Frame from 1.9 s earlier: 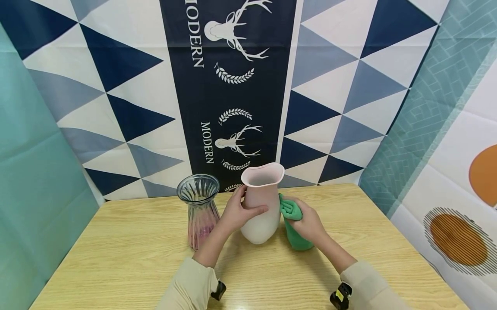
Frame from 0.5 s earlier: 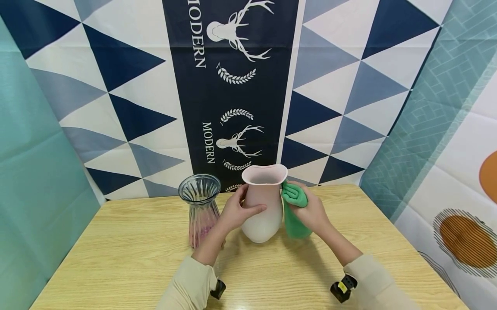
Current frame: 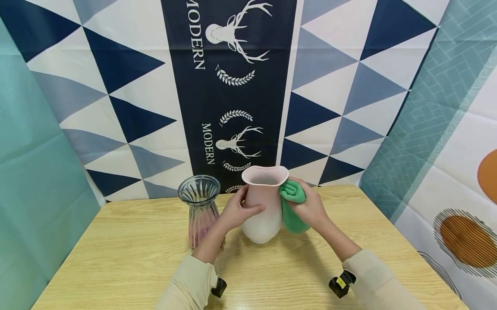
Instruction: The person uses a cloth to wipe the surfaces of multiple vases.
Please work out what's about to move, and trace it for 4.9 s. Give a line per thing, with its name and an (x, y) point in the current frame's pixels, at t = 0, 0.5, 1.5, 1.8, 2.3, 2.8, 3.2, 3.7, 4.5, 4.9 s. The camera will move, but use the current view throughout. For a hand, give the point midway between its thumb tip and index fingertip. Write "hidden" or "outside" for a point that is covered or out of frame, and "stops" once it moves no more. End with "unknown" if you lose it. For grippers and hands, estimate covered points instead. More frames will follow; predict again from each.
green cloth: (294, 205) (294, 205) (299, 221) (300, 228) (300, 232) (300, 225) (299, 212) (295, 204) (294, 214) (297, 221)
right hand: (295, 189) (294, 190) (297, 206) (297, 213) (296, 217) (298, 210) (299, 197) (297, 189) (294, 200) (296, 207)

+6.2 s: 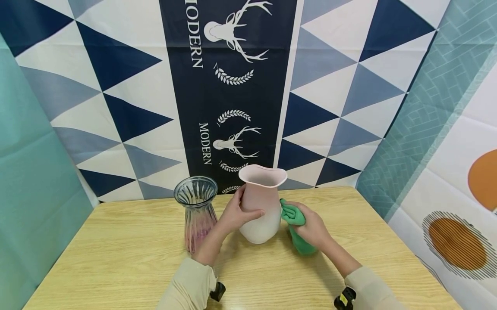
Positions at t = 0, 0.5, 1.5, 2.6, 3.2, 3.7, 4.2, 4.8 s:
green cloth: (297, 226) (294, 208) (291, 210) (291, 225) (293, 222) (295, 220) (308, 219) (310, 224)
right hand: (296, 212) (296, 194) (291, 197) (293, 214) (300, 213) (305, 218) (302, 221) (301, 222)

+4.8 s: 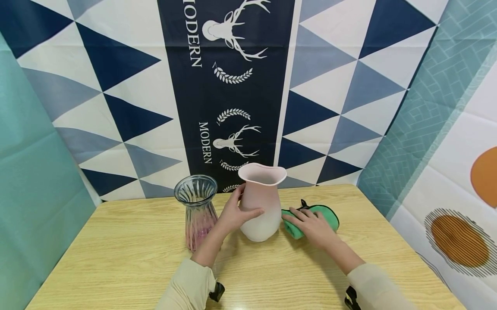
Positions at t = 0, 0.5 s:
right hand: (301, 219) (298, 230)

